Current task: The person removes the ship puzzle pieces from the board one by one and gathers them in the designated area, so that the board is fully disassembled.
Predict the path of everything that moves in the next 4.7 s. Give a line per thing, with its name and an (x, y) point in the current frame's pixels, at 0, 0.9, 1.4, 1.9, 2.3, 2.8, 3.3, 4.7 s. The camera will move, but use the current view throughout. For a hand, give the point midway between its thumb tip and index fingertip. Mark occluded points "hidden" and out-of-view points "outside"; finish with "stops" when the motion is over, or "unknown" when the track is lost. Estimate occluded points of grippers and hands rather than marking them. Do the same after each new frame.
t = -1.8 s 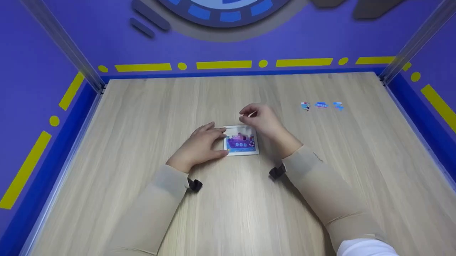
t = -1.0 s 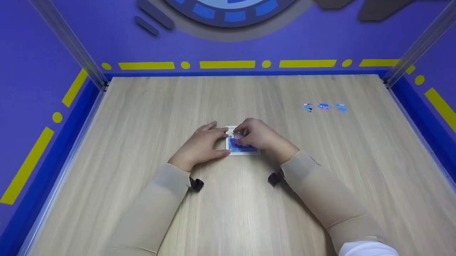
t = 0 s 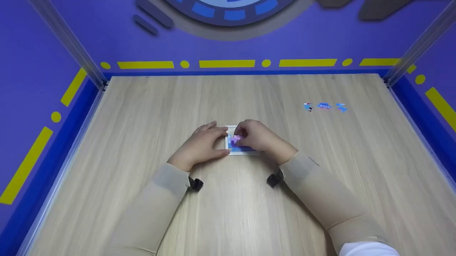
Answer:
blue and purple puzzle piece: (235, 139) (234, 140) (233, 140) (233, 138) (240, 126) (270, 126) (297, 120) (312, 122)
right hand: (239, 142) (238, 143) (236, 144) (238, 141) (245, 129) (275, 128) (300, 120) (318, 122)

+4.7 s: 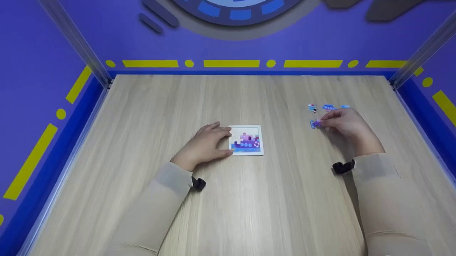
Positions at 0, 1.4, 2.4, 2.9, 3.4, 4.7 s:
right hand: (322, 124) (312, 117) (264, 121) (251, 133) (248, 141) (249, 141)

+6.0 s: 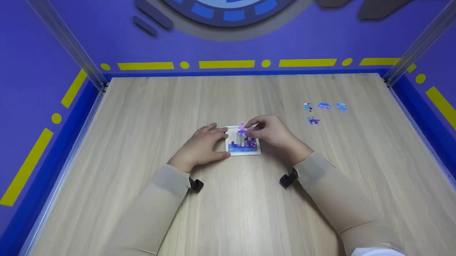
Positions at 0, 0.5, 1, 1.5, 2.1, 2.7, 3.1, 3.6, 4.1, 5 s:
pink puzzle piece: (243, 129) (261, 122) (301, 118) (320, 115) (327, 117) stops
right hand: (249, 134) (267, 126) (306, 122) (326, 119) (332, 120) (333, 121) (333, 119) (324, 113) (297, 106) (262, 130)

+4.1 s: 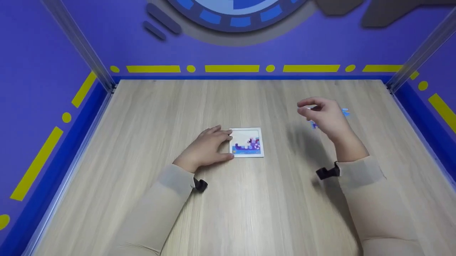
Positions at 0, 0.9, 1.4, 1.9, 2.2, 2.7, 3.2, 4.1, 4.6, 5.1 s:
purple and white puzzle piece: (255, 142) (255, 142) (255, 142) (254, 141) (254, 142) (255, 141) (255, 142) (257, 135) (269, 128) (287, 129)
right hand: (300, 110) (266, 133) (259, 141) (257, 144) (255, 144) (257, 145) (257, 144) (261, 138) (274, 133) (291, 131)

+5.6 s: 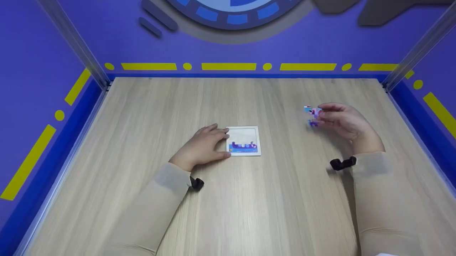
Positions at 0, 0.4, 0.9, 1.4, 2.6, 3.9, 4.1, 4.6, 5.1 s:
purple and white puzzle piece: (316, 112) (334, 111) (341, 116) (344, 122) stops
right hand: (321, 114) (338, 110) (346, 116) (349, 121) (347, 109) (267, 105) (258, 112) (243, 129) (239, 144)

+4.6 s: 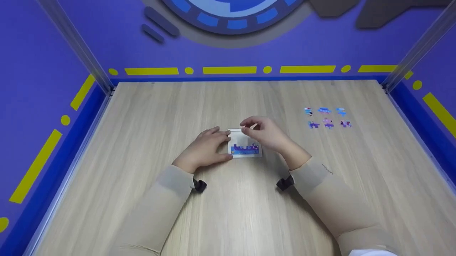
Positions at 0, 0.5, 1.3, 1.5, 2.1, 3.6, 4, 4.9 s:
blue corner puzzle piece: (235, 150) (235, 150) (235, 150) (236, 149) (237, 149) (236, 148) (237, 145) (260, 135)
right hand: (244, 131) (240, 146) (242, 151) (242, 151) (242, 151) (240, 151) (241, 148) (265, 137)

